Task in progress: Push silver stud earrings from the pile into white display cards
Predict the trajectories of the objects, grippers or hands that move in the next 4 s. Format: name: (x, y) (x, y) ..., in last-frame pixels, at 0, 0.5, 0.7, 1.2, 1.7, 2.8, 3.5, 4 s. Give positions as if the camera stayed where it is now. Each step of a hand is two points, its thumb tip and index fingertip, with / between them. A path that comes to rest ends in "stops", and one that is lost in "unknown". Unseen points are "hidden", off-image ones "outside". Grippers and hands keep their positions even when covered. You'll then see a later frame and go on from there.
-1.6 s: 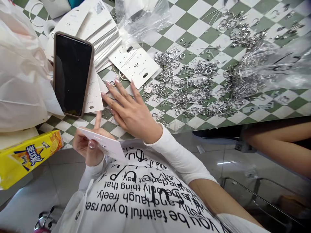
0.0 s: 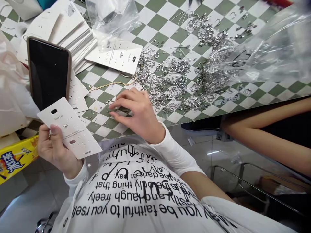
white earring display card: (69, 129) (69, 129) (69, 129) (72, 128) (108, 120) (141, 115) (138, 112) (139, 110)
small silver stud earring: hidden hidden hidden hidden (125, 109) (131, 100) (126, 103) (128, 103)
left hand: (56, 123)/(62, 135) (56, 126)/(60, 140) (55, 127)/(60, 140) (60, 125)/(65, 136) (101, 114)/(99, 116) (140, 114)/(134, 98) (140, 111)/(123, 98) (132, 103)/(122, 106)
right hand: (113, 109)/(111, 110) (143, 99)/(139, 110) (147, 101)/(143, 113) (105, 122)/(107, 123) (132, 108)/(131, 100) (130, 101)/(132, 101) (147, 99)/(138, 83) (149, 101)/(158, 80)

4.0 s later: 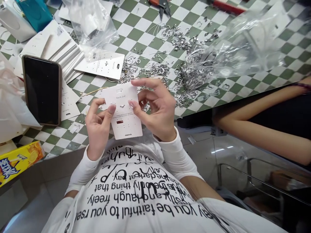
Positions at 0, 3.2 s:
white earring display card: (123, 111) (92, 139)
left hand: (116, 105)/(109, 108) (103, 105)/(101, 116)
right hand: (130, 102)/(134, 83) (171, 46)/(177, 44)

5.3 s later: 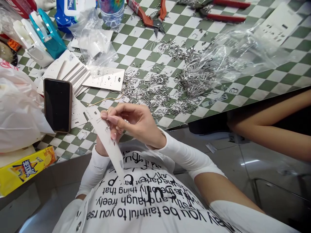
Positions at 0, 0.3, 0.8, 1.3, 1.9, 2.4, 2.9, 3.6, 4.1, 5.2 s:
white earring display card: hidden (104, 139) (106, 139) (108, 135) (120, 132) (107, 126) (101, 130) (93, 134) (115, 125) (120, 119)
small silver stud earring: hidden hidden hidden hidden hidden hidden hidden (122, 98) (107, 115) (112, 108)
right hand: (110, 122)/(110, 119) (113, 123)/(114, 118) (114, 124)/(114, 120) (118, 119)/(116, 114) (165, 70)/(167, 69) (140, 99)/(136, 99) (128, 101)/(125, 102) (127, 97)/(125, 100) (102, 124)/(110, 120) (110, 113)/(118, 106)

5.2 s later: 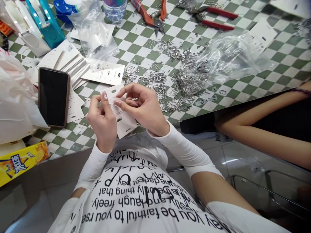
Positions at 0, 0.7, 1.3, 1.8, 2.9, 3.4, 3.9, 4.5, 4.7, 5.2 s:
white earring display card: (121, 112) (130, 116) (148, 123) (108, 88) (116, 100) (109, 98) (102, 96) (91, 97) stops
small silver stud earring: (113, 100) (119, 105) hidden hidden hidden hidden hidden hidden hidden hidden
left hand: (105, 93)/(109, 108) (105, 99)/(112, 98) (128, 126)/(138, 111) (116, 104)/(114, 122) (124, 103)/(110, 128) unknown
right hand: (111, 104)/(119, 99) (132, 93)/(140, 76) (141, 88)/(143, 76) (131, 108)/(129, 107) (147, 83)/(141, 85) (162, 60)/(162, 61) (156, 72)/(155, 73) (132, 121)/(127, 121) (129, 125)/(125, 124) (130, 127)/(127, 125)

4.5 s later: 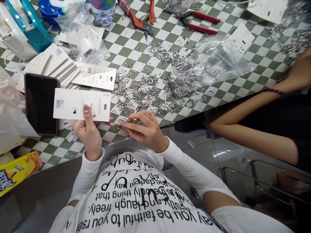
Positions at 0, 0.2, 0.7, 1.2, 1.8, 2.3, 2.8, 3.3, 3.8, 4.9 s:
white earring display card: (82, 105) (82, 105) (83, 105) (83, 105) (91, 105) (92, 105) (94, 106) (99, 107) (100, 104) (102, 103)
left hand: (88, 104)/(105, 120) (88, 105)/(104, 122) (87, 105)/(104, 122) (90, 107)/(96, 130) (101, 108)/(99, 134) (104, 109)/(101, 132) (107, 109)/(101, 134) (111, 110)/(105, 134) (112, 110)/(104, 134) (116, 110)/(106, 134)
right hand: (127, 126)/(121, 126) (124, 130)/(120, 129) (125, 132)/(122, 130) (119, 129)/(120, 128) (115, 119)/(117, 119) (109, 115)/(111, 116) (112, 115)/(111, 117) (115, 114)/(115, 116) (115, 117)/(116, 118) (121, 116)/(119, 118)

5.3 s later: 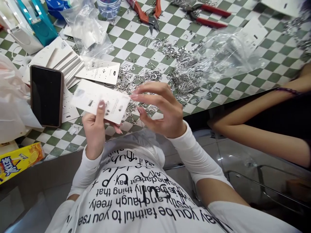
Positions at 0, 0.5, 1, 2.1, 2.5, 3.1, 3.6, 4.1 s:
white earring display card: (100, 102) (71, 107) (79, 108) (80, 104) (92, 103) (92, 102) (95, 103) (96, 104)
left hand: (103, 101)/(114, 120) (91, 109)/(100, 124) (100, 111)/(103, 116) (101, 109)/(104, 112) (106, 109)/(109, 109) (108, 107)/(111, 108) (107, 108)/(107, 108) (111, 110)/(108, 108)
right hand: (138, 108)/(131, 103) (116, 123)/(117, 125) (124, 116)/(123, 118) (120, 122)/(118, 125) (115, 112)/(122, 108) (122, 104)/(126, 103) (116, 108)/(123, 110) (116, 111)/(125, 114)

